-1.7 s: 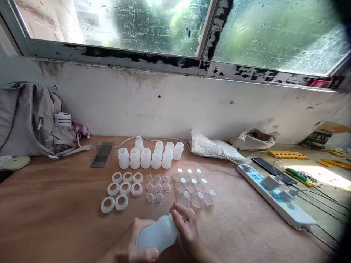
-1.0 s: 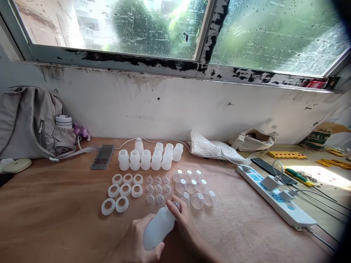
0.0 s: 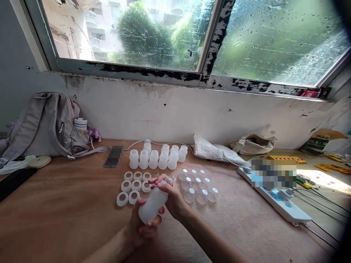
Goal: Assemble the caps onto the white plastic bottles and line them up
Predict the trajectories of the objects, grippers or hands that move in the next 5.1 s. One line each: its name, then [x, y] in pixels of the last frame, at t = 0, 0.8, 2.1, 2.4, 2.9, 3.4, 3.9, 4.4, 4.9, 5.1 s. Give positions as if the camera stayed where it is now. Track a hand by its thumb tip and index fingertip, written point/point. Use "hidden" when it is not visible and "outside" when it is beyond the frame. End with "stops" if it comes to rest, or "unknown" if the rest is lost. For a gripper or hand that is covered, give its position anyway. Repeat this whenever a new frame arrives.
white plastic bottle: [152, 205] [154, 207] [146, 184] [150, 185] [161, 149] [156, 146] stops
white screw ring: [164, 186] [169, 197] [171, 206] [168, 214] [168, 214] [168, 214] [168, 214] [168, 220] [167, 213] [166, 204]
clear silicone nipple: [170, 181] [175, 196] [172, 204] [169, 211] [169, 211] [169, 211] [169, 211] [169, 217] [170, 210] [172, 203]
left hand: [147, 197]/[160, 212] [151, 218]/[157, 203] [149, 190]/[153, 187] [152, 191]/[152, 186] [141, 183]/[140, 171] [154, 195]/[155, 188] [160, 208]/[162, 200] [158, 203]/[161, 204] [161, 204]/[163, 204] [166, 212]/[167, 199]
right hand: [158, 185]/[158, 184] [170, 201]/[169, 196] [172, 214]/[167, 203] [164, 199]/[162, 187] [170, 146]/[171, 147] [159, 142]/[157, 143] [160, 145]/[157, 145] [167, 213]/[168, 209] [168, 213]/[170, 208] [171, 205]/[169, 201]

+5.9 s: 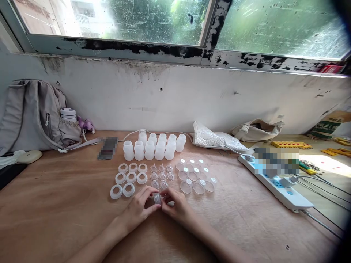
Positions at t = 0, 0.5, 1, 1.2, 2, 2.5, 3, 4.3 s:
white screw ring: [156, 199] [156, 200] [155, 201] [155, 201] [143, 195] [141, 190] stops
clear silicone nipple: [162, 199] [163, 200] [162, 201] [161, 201] [167, 192] [173, 188] [172, 185] [172, 185]
left hand: [159, 206]/[161, 194] [158, 207]/[159, 194] [157, 208]/[158, 196] [156, 207]/[157, 196] [144, 199]/[143, 196] [141, 194]/[143, 191] [141, 194]/[145, 189] [137, 186]/[142, 181]
right hand: [163, 201]/[161, 199] [163, 200]/[160, 198] [162, 203]/[157, 199] [162, 202]/[157, 198] [170, 195]/[166, 190] [175, 190]/[172, 188] [176, 187]/[172, 184] [139, 132]/[139, 129]

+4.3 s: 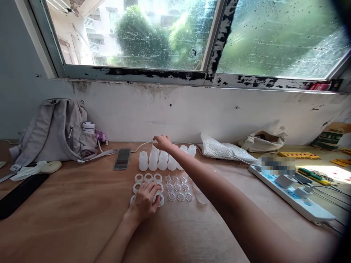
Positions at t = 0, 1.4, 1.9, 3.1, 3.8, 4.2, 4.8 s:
white plastic bottle: [155, 150] [177, 214] [181, 214] [184, 214] [182, 207] [173, 202] [172, 202]
clear dome cap: [156, 142] [200, 206] [204, 208] [205, 205] [204, 201] [223, 198] [217, 209]
white screw ring: [155, 145] [194, 209] [199, 210] [200, 206] [199, 203] [188, 198] [185, 193]
clear silicone nipple: hidden hidden hidden [205, 204] [203, 201] [194, 198] [189, 190]
left hand: [158, 196]/[162, 191] [178, 227]/[181, 204] [181, 219]/[184, 211] [184, 226]/[187, 201] [172, 208]/[188, 207] [166, 205]/[176, 198] [169, 207]/[171, 190]

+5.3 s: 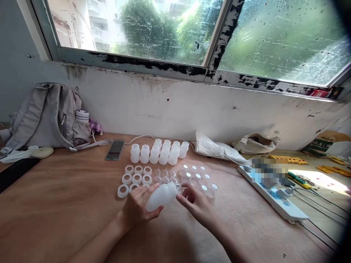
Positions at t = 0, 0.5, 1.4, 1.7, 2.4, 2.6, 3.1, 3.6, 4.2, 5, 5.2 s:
white plastic bottle: [159, 198] [161, 202] [158, 197] [157, 195] [155, 195] [156, 196] [154, 180] [160, 194] [164, 195] [149, 141] [149, 142]
white screw ring: [173, 190] [177, 194] [172, 188] [169, 188] [170, 189] [170, 190] [173, 190] [177, 184] [179, 184] [171, 195] [170, 195]
left hand: [159, 205]/[159, 183] [165, 216]/[165, 205] [158, 199]/[162, 206] [153, 203]/[157, 186] [152, 203]/[156, 185] [153, 205]/[158, 186] [153, 191]/[153, 176] [161, 208]/[156, 183] [161, 190]/[160, 191] [148, 136]/[147, 137] [147, 140]/[147, 142]
right hand: [180, 194]/[181, 191] [173, 184]/[180, 197] [172, 186]/[173, 190] [169, 182]/[169, 191] [173, 185]/[167, 181] [170, 188]/[167, 181] [173, 187]/[169, 176] [175, 181]/[172, 178] [179, 179]/[175, 175] [170, 189]/[166, 188] [169, 189]/[165, 188]

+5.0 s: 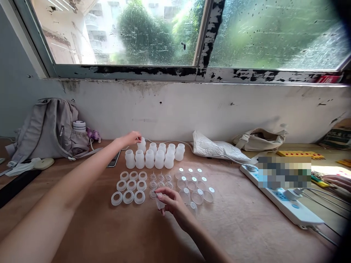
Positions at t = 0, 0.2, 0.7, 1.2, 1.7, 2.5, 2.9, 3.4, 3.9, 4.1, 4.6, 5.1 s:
white screw ring: [160, 202] [159, 203] [158, 204] [157, 206] [154, 197] [151, 201] [146, 196] [127, 208] [113, 216] [112, 215] hidden hidden
clear silicone nipple: hidden hidden hidden hidden [160, 196] [156, 200] [154, 197] [151, 206] stops
left hand: [141, 141]/[140, 143] [141, 146]/[141, 147] [143, 147]/[143, 148] [143, 144]/[145, 145] [152, 186]/[157, 177] [153, 206]/[155, 194] [147, 201]/[150, 193] [126, 215]/[127, 210] [110, 219]/[114, 208] [118, 211]/[122, 202] [143, 197]/[147, 192] [142, 199]/[145, 194]
right hand: [159, 196]/[156, 194] [158, 196]/[156, 194] [157, 198]/[155, 195] [155, 200]/[153, 197] [157, 199]/[154, 188] [154, 198]/[154, 199] [156, 203]/[154, 196] [157, 209]/[154, 205] [158, 207]/[157, 205] [160, 208]/[157, 203] [164, 216]/[159, 217] [159, 212]/[154, 199]

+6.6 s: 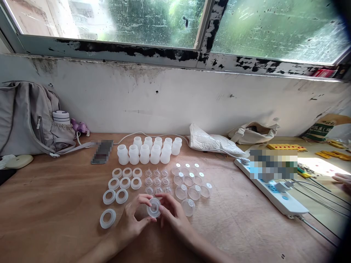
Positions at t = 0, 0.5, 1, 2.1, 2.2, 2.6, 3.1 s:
left hand: [153, 217]/[151, 208] [152, 210]/[153, 206] [155, 208]/[154, 207] [155, 212]/[155, 203] [154, 211]/[155, 204] [155, 210]/[155, 203] [155, 207]/[155, 202]
right hand: [159, 207]/[156, 199] [155, 210]/[154, 207] [157, 208]/[156, 205] [157, 211]/[158, 204] [157, 211]/[158, 205] [157, 207]/[158, 203] [157, 206]/[156, 201]

